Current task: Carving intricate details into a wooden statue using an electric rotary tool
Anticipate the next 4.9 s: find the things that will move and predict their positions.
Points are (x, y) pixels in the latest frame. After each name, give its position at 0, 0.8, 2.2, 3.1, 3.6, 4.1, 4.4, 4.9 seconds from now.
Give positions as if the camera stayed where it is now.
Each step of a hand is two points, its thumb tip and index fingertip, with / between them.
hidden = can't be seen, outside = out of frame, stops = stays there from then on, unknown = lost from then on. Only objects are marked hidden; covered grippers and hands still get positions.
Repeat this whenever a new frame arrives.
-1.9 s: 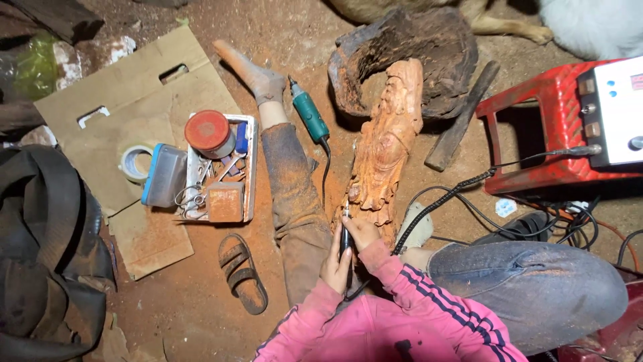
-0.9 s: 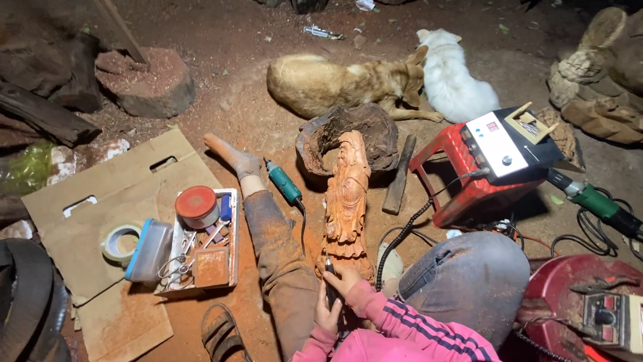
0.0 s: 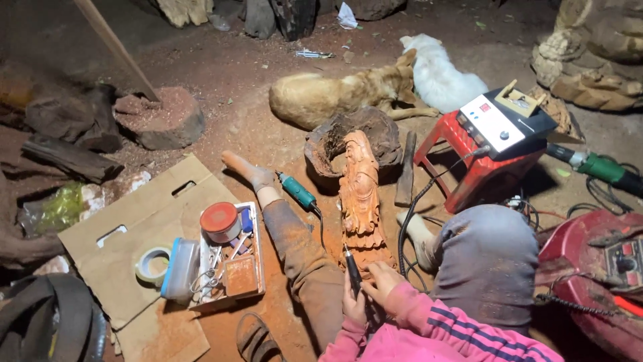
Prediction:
black rotary carving handpiece: (353, 271) (345, 286) (383, 296) (369, 296) (370, 291) (373, 294) (391, 287) (396, 282)
left hand: (363, 287)/(349, 267) (357, 295)/(339, 279) (383, 293)/(367, 275) (369, 291)/(358, 272) (371, 287)/(359, 269) (373, 292)/(362, 277) (393, 317)/(393, 312) (207, 185)/(206, 188)
right hand: (365, 284)/(364, 268) (368, 276)/(359, 271) (368, 269)/(371, 280) (360, 268)/(365, 279) (362, 267)/(367, 278) (361, 266)/(366, 274) (376, 258)/(375, 268) (383, 252)/(381, 265)

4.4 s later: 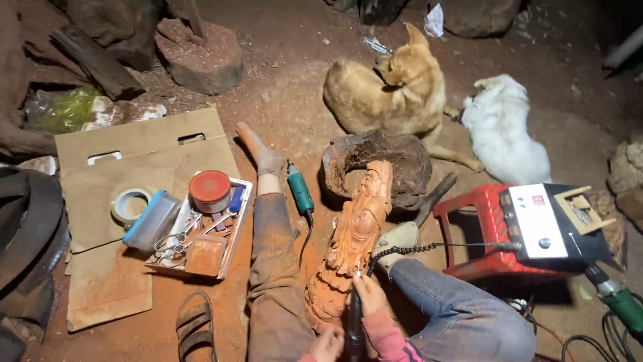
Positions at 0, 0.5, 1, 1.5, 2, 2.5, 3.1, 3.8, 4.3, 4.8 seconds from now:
black rotary carving handpiece: (356, 314) (363, 312) (359, 319) (354, 320) (350, 327) (350, 327) (358, 329) (354, 318) (349, 306) (333, 306)
left hand: (341, 337)/(344, 332) (233, 127)/(231, 128) (235, 130)/(236, 123) (238, 131)/(237, 126) (240, 130)/(239, 127) (255, 124)/(250, 124) (258, 120)/(253, 124) (248, 117)/(245, 118) (329, 316)/(334, 317) (332, 319)/(322, 290)
right hand: (356, 279)/(350, 287) (366, 278)/(357, 289) (362, 283)/(352, 297) (357, 284)/(348, 299) (351, 292)/(344, 305) (352, 287)/(345, 302) (355, 289)/(349, 304) (353, 283)/(346, 296) (352, 275)/(344, 287) (337, 288)/(331, 294)

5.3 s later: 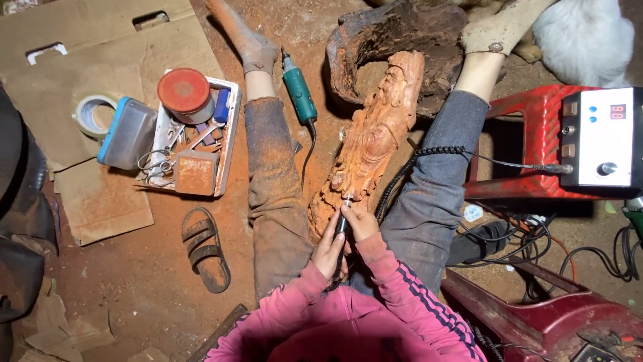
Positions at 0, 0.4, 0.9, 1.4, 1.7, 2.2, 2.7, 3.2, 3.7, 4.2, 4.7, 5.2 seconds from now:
right hand: (339, 209)/(339, 222) (341, 207)/(341, 218) (345, 206)/(345, 218) (343, 208)/(343, 218) (343, 211)/(343, 221) (343, 206)/(343, 218) (340, 200)/(341, 209) (351, 203)/(350, 215) (345, 202)/(343, 213) (340, 205)/(340, 221) (340, 206)/(342, 221) (353, 208)/(351, 223)

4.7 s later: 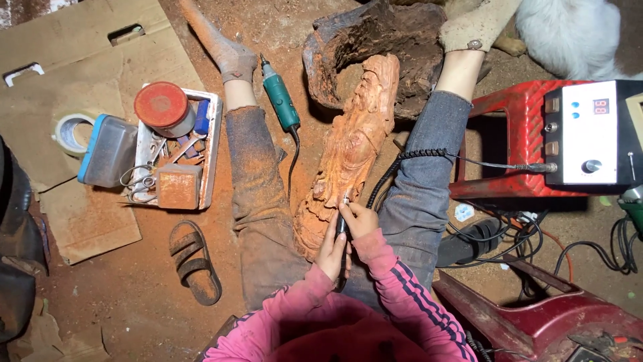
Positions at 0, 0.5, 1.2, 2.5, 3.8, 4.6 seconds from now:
black rotary carving handpiece: (341, 225) (349, 227) (346, 233) (344, 234) (361, 236) (347, 238)
left hand: (341, 234)/(336, 213) (349, 238)/(345, 213) (346, 243)/(338, 217) (342, 242)/(337, 219) (364, 250)/(349, 223) (351, 250)/(339, 223)
right hand: (339, 205)/(341, 220) (352, 207)/(351, 222) (344, 211)/(345, 222) (341, 211)/(344, 224) (354, 210)/(358, 226) (343, 213)/(347, 226)

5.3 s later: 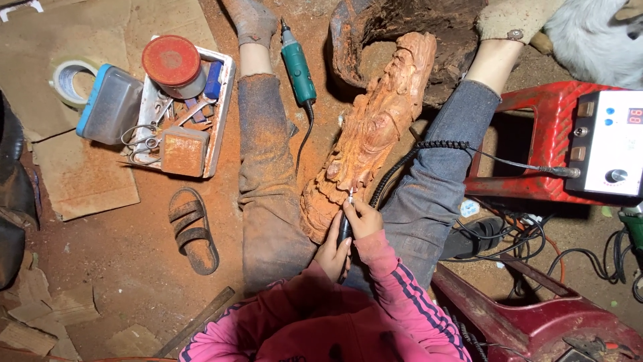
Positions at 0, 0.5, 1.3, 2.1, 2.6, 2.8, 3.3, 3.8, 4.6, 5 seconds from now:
black rotary carving handpiece: (345, 226) (335, 216) (330, 218) (327, 217) (332, 215) (332, 215) (331, 214) (323, 207) (318, 201) (315, 199)
left hand: (345, 238)/(338, 213) (333, 228)/(330, 203) (325, 231)/(326, 209) (324, 234)/(324, 206) (330, 230)/(330, 203) (333, 230)/(331, 203) (330, 228)/(332, 202) (323, 221)/(321, 195) (318, 214)/(318, 188) (314, 209)/(321, 183)
right hand: (343, 204)/(346, 219) (338, 198)/(340, 215) (335, 200)/(338, 216) (333, 202)/(330, 209) (340, 197)/(337, 210) (340, 197)/(337, 209) (338, 198)/(337, 214) (331, 190)/(329, 207) (328, 184)/(324, 197) (332, 185)/(325, 193)

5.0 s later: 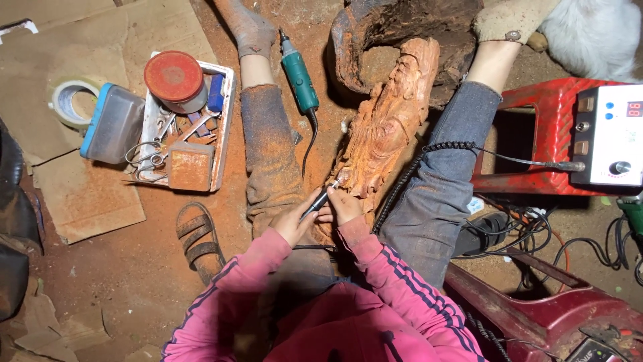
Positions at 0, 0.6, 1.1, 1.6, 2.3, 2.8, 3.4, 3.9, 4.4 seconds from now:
black rotary carving handpiece: (315, 204) (314, 195) (316, 192) (317, 189) (315, 198) (316, 197) (317, 201) (325, 208) (327, 206)
left hand: (315, 214)/(320, 188) (309, 205)/(318, 183) (309, 204)/(319, 181) (312, 201)/(322, 178) (309, 208)/(323, 185) (310, 207)/(324, 184) (316, 212)/(323, 186) (327, 223)/(327, 193) (327, 222)/(325, 190)

